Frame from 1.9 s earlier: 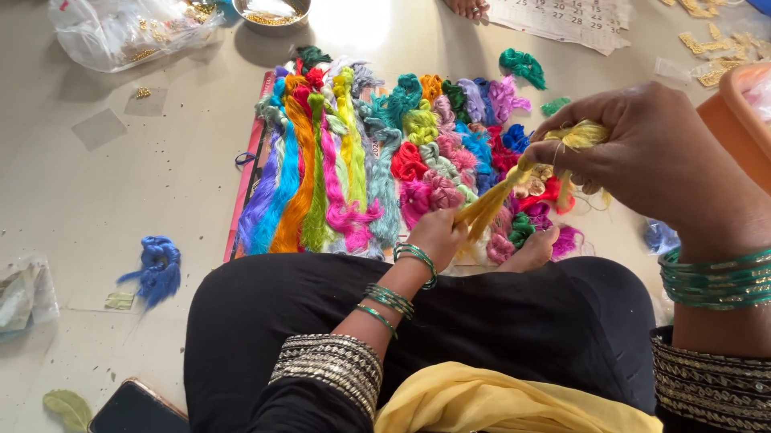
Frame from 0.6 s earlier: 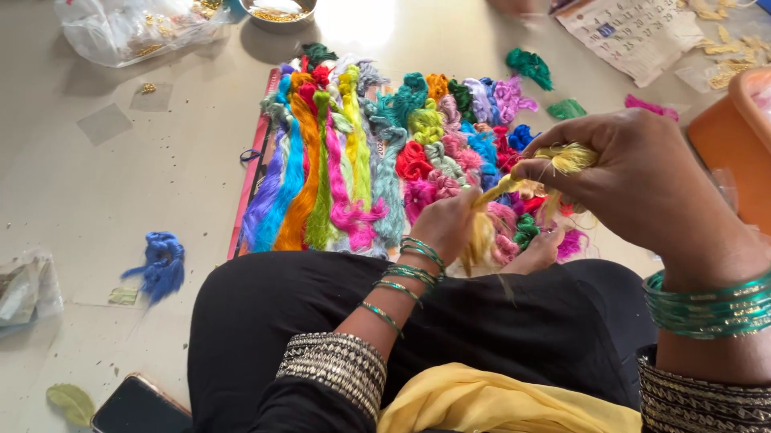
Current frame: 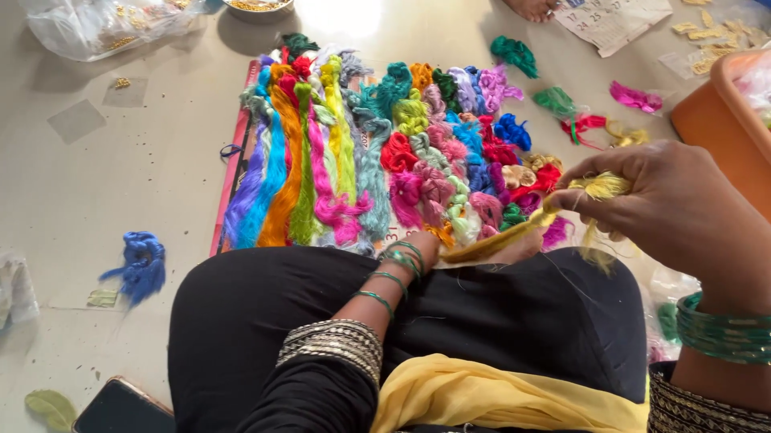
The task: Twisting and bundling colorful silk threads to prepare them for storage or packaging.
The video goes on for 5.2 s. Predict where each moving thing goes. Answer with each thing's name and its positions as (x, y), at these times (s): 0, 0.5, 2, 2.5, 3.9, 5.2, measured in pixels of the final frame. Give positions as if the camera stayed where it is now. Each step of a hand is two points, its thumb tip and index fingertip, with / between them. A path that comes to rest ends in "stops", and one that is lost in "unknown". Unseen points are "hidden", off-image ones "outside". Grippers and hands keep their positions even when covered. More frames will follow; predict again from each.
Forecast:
yellow silk thread skein: (542, 218) (550, 225) (553, 212) (552, 184) (561, 199) (545, 201)
left hand: (430, 257)/(433, 253) (568, 246)/(563, 223) (509, 236)/(503, 226) (464, 235)/(465, 228) (476, 237)/(463, 241) (454, 240)/(453, 240)
right hand: (556, 199)/(570, 187) (551, 214)/(570, 203) (572, 209)/(590, 192) (618, 155)/(610, 145) (624, 172)/(621, 162) (598, 171)/(594, 160)

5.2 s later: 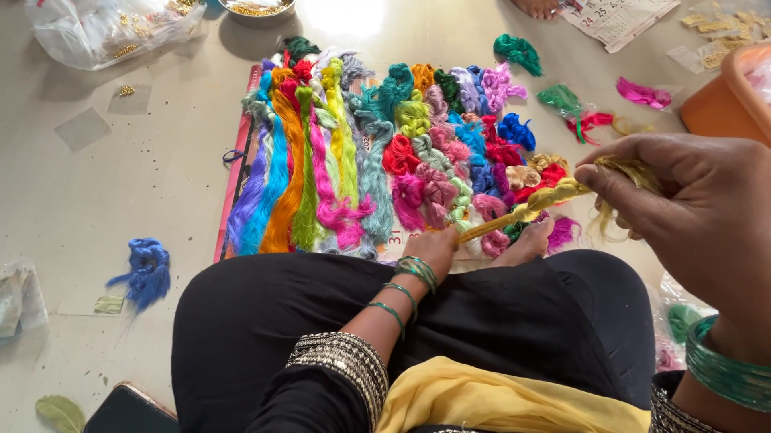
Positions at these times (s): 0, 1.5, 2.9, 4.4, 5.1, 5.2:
yellow silk thread skein: (542, 198) (539, 213) (552, 202) (504, 210) (490, 216) (493, 217)
left hand: (454, 241)/(453, 240) (447, 263)/(444, 260) (501, 237)/(506, 233) (511, 234)/(511, 189) (415, 228)/(413, 249) (413, 222)/(411, 245)
right hand: (589, 168)/(585, 157) (583, 190)/(585, 178) (633, 164)/(605, 141) (511, 221)/(509, 204) (544, 226)/(533, 207) (548, 227)/(535, 209)

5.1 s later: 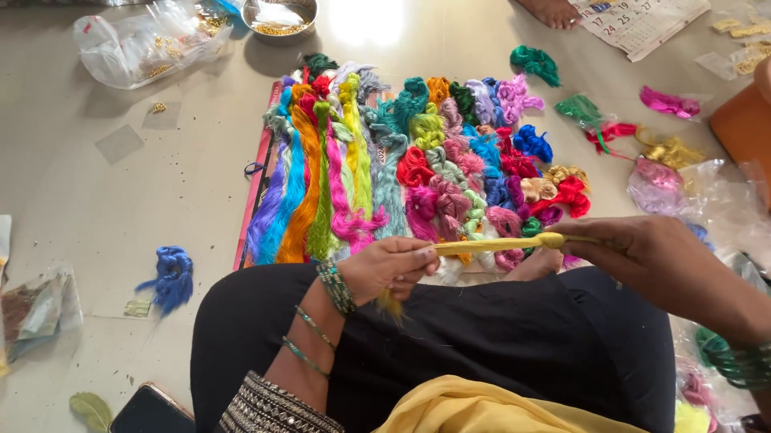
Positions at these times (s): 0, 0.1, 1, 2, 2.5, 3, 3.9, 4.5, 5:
yellow silk thread skein: (512, 243) (515, 244) (549, 240) (655, 352) (693, 370) (686, 339) (699, 323) (711, 330) (727, 338)
left hand: (434, 254)/(432, 275) (432, 248)/(429, 271) (465, 259)/(471, 262) (628, 348)/(627, 309) (613, 324)/(607, 295) (551, 275)/(544, 266) (616, 307)/(631, 277) (509, 273)/(512, 270) (597, 267)/(612, 271)
right hand: (570, 255)/(558, 234) (574, 257)/(560, 237) (609, 241)/(605, 222) (698, 381)/(701, 355) outside outside outside outside outside

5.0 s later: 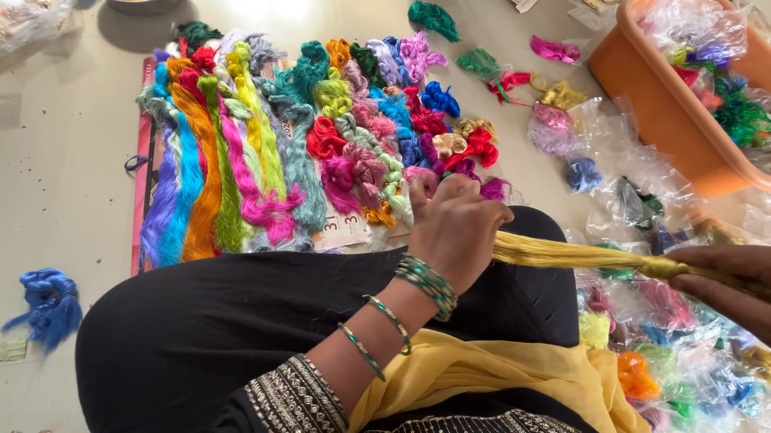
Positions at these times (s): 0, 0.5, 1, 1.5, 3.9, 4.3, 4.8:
yellow silk thread skein: (596, 257) (642, 263) (568, 255) (562, 244) (723, 260) (518, 224) (489, 215)
left hand: (487, 216)/(500, 217) (617, 273)/(633, 233) (442, 220)/(444, 205) (393, 229)/(400, 226) (510, 195)/(526, 172) (538, 247)/(536, 222) (479, 231)/(480, 192)
right hand: (680, 279)/(668, 259) (683, 284)/(669, 260) (659, 290)/(639, 268) (635, 256)/(639, 266) outside (518, 242)/(502, 235) (499, 251)/(502, 240)

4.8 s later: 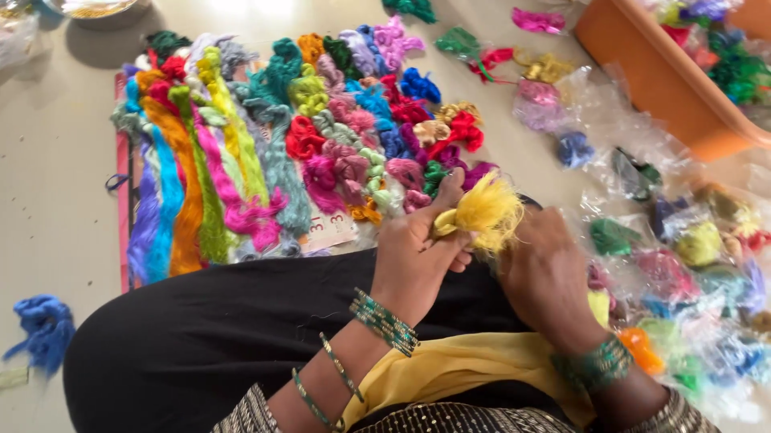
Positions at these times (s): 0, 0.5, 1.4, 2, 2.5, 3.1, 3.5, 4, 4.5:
yellow silk thread skein: (484, 213) (455, 232) (453, 237) (459, 246) (434, 238) (424, 236) (429, 243) (415, 239) (420, 238)
left hand: (474, 232)/(472, 190) (440, 236)/(454, 227) (429, 242)/(443, 231) (434, 250)/(447, 234) (401, 241)/(415, 224) (399, 247)/(410, 230) (399, 248)/(410, 241) (392, 241)/(404, 234) (392, 244)/(406, 238)
right hand: (499, 249)/(502, 237) (564, 251)/(549, 242) (590, 241)/(586, 232) (549, 267)/(537, 260) (583, 249)/(579, 239) (554, 227)/(538, 207) (616, 235)/(602, 206) (530, 246)/(518, 219) (602, 219)/(579, 185)

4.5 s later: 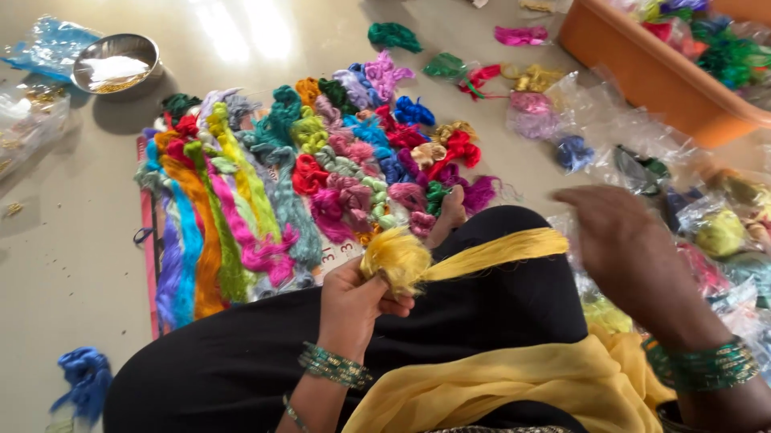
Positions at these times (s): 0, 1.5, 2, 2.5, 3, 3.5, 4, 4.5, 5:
yellow silk thread skein: (412, 262) (429, 273) (427, 272) (415, 270) (426, 272) (410, 267) (419, 270) (406, 275) (321, 252)
left hand: (385, 271)/(398, 263) (406, 284)/(417, 264) (402, 282)/(411, 262) (397, 283)/(409, 261) (405, 285)/(417, 268) (395, 275)/(406, 262) (398, 282)/(408, 263) (392, 285)/(404, 262) (331, 266)/(340, 260)
right hand: (581, 226)/(555, 195) (499, 277)/(501, 271) (586, 239)/(576, 234) (447, 300)/(428, 253) (599, 240)/(582, 252) (445, 312)/(439, 266) (561, 246)/(559, 233) (415, 304)/(387, 207) (334, 193)/(305, 213)

